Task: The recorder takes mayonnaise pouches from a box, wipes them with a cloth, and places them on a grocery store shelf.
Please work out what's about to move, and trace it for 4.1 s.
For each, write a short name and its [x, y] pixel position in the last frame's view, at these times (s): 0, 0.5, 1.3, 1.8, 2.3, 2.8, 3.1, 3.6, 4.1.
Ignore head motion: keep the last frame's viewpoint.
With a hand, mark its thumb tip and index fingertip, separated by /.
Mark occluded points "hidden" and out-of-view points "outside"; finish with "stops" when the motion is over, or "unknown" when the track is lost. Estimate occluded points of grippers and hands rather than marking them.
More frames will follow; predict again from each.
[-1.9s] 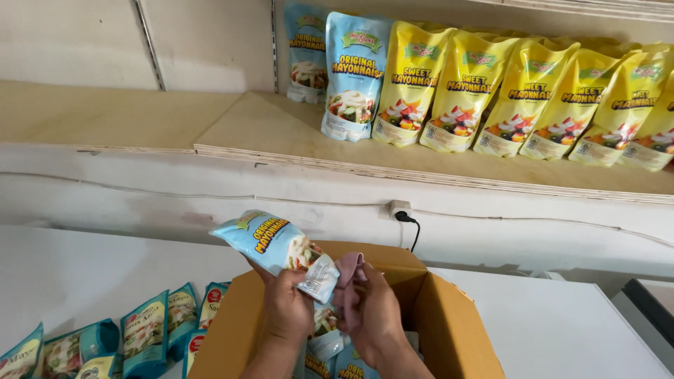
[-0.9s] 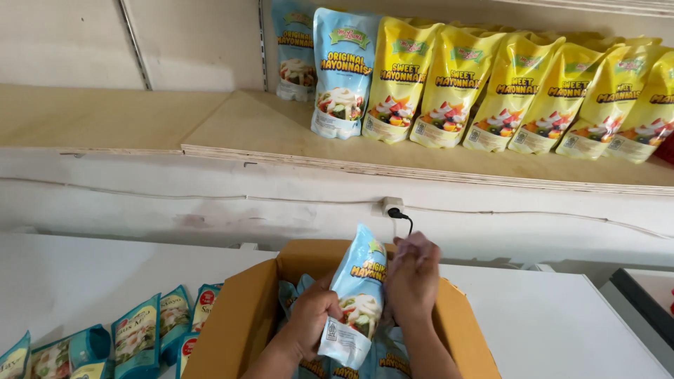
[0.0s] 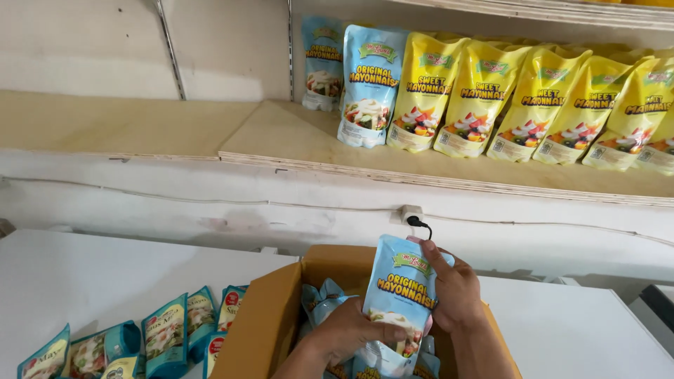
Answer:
pink cloth: [419, 241] [401, 206] [329, 166] [299, 149] [298, 148] [300, 143] [319, 141] [350, 295] [364, 279]
light blue mayonnaise pouch: [401, 303] [331, 210] [283, 61] [308, 76] [310, 77] [313, 73] stops
left hand: [405, 337]/[409, 320] [347, 249]/[365, 225] [302, 80]/[302, 79] [322, 86]/[320, 79] [310, 119]/[296, 104] [307, 115]/[301, 104] [307, 119]/[298, 128] [340, 316]/[334, 320] [334, 278]/[332, 288]
right hand: [429, 242]/[410, 242] [367, 119]/[358, 130] [305, 148]/[301, 139] [304, 149]/[296, 137] [302, 150]/[296, 139] [293, 145]/[292, 129] [324, 143]/[312, 123] [358, 288]/[348, 285] [371, 285]/[369, 268]

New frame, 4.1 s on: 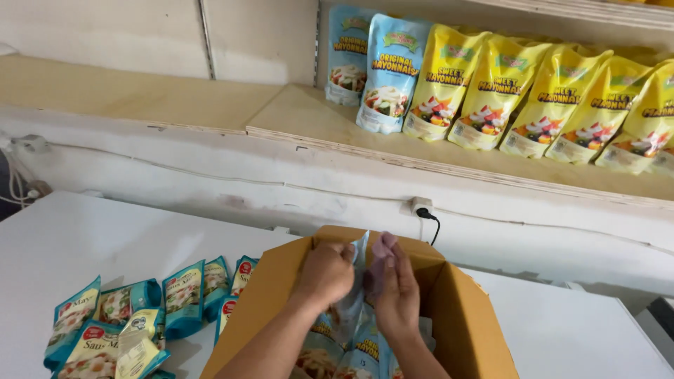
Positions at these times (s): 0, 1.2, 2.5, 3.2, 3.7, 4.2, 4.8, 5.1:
pink cloth: [379, 258] [400, 237] [362, 244] [348, 280] [338, 305] [376, 259] [354, 245] [377, 276]
light blue mayonnaise pouch: [352, 284] [375, 277] [383, 255] [361, 245] [360, 274] [348, 272] [353, 244] [340, 252]
left hand: [351, 254]/[349, 264] [351, 242]/[364, 258] [352, 265]/[364, 265] [356, 258]/[364, 225] [336, 233]/[356, 252] [329, 237]/[344, 241] [333, 233]/[361, 239] [308, 233]/[337, 231]
right hand: [386, 263]/[384, 247] [402, 251]/[388, 236] [357, 259]/[350, 240] [373, 264]/[365, 269] [386, 261]/[361, 267] [388, 257]/[394, 236] [362, 267]/[357, 249] [378, 282]/[377, 265]

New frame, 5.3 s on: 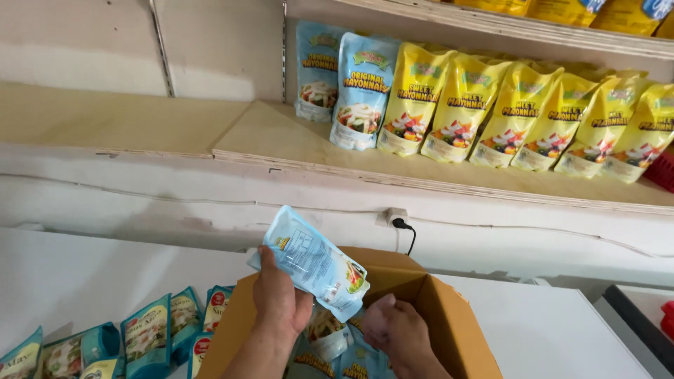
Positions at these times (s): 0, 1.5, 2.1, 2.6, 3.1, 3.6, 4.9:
pink cloth: [378, 315] hidden [338, 77] [317, 137] [317, 136] [314, 136] [344, 321]
light blue mayonnaise pouch: [313, 263] [244, 226] [255, 100] [276, 53] [308, 60] [307, 61] [320, 73]
left hand: [267, 248]/[293, 237] [288, 205]/[300, 210] [263, 75]/[281, 88] [282, 24]/[289, 37] [309, 30]/[311, 42] [314, 113]/[296, 95] [334, 302]/[321, 306]
right hand: [377, 308]/[372, 308] [365, 247]/[344, 263] [319, 68]/[320, 70] [305, 135]/[314, 135] [306, 136]/[313, 132] [304, 140]/[311, 130] [354, 303]/[347, 312]

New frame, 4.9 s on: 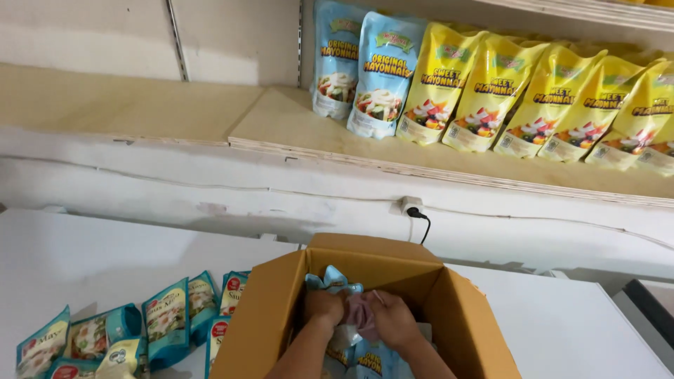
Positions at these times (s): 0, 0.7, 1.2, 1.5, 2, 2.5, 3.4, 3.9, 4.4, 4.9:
pink cloth: [359, 313] [382, 279] [358, 272] [368, 276] [386, 281] [403, 287] [357, 274] [399, 240] [362, 306] [361, 276]
light blue mayonnaise pouch: [339, 316] [364, 284] [367, 279] [368, 275] [391, 295] [362, 306] [365, 299] [374, 292] [341, 265] [334, 266]
left hand: [348, 292]/[335, 294] [379, 297]/[380, 297] [343, 259]/[368, 269] [350, 260]/[369, 266] [351, 255]/[377, 263] [379, 286]/[380, 278] [373, 287]/[372, 263] [377, 287]/[374, 271] [320, 242]/[334, 245] [303, 242]/[331, 243]
right hand: [369, 296]/[362, 304] [384, 259]/[381, 240] [362, 266]/[362, 242] [391, 262]/[396, 251] [401, 245]/[378, 251] [428, 241]/[411, 243] [368, 287]/[365, 271] [399, 258]/[393, 246] [372, 289]/[366, 284] [366, 308]/[355, 291]

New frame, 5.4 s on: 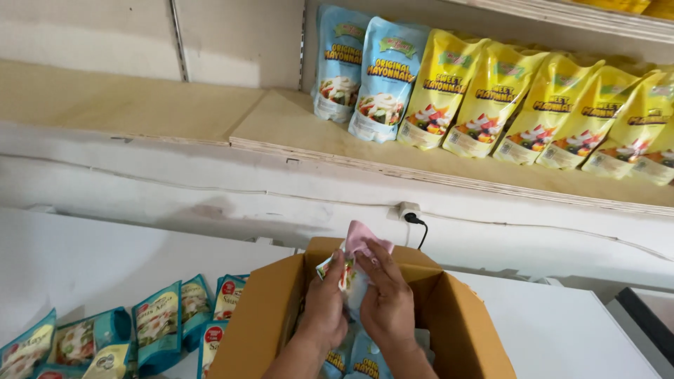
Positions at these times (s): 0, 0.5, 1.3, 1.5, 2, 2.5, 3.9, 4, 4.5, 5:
pink cloth: [365, 240] [377, 281] [392, 277] [391, 247] [389, 236] [383, 187] [340, 154] [339, 153] [339, 157] [342, 194]
light blue mayonnaise pouch: [344, 282] [327, 260] [356, 273] [354, 252] [331, 242] [328, 205] [338, 68] [340, 69] [332, 67] [336, 63]
left hand: [338, 256]/[355, 258] [296, 234]/[320, 231] [334, 252]/[360, 271] [332, 248]/[346, 243] [335, 255]/[346, 244] [303, 149]/[317, 171] outside/[324, 10] outside/[327, 14] [327, 115]/[318, 91] [317, 120]/[304, 94]
right hand: [377, 279]/[364, 249] [384, 327]/[368, 295] [371, 254]/[375, 247] [362, 218]/[366, 224] [357, 200]/[367, 190] [346, 160]/[362, 167] [321, 128]/[333, 134] [321, 127]/[333, 135] [328, 123]/[342, 125] [345, 166]/[347, 167]

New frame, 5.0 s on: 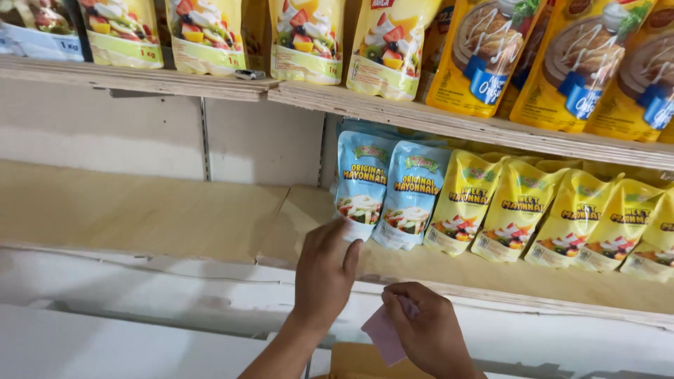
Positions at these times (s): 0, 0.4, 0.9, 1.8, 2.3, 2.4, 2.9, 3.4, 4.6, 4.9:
pink cloth: [386, 331] outside outside outside outside outside outside [462, 368] outside outside
left hand: [358, 255]/[344, 230] outside outside outside outside/[349, 361] [314, 377]/[347, 352] outside outside/[387, 375] outside outside
right hand: [388, 299]/[388, 295] outside outside outside outside outside outside/[465, 376] outside/[445, 370] outside outside/[500, 376]

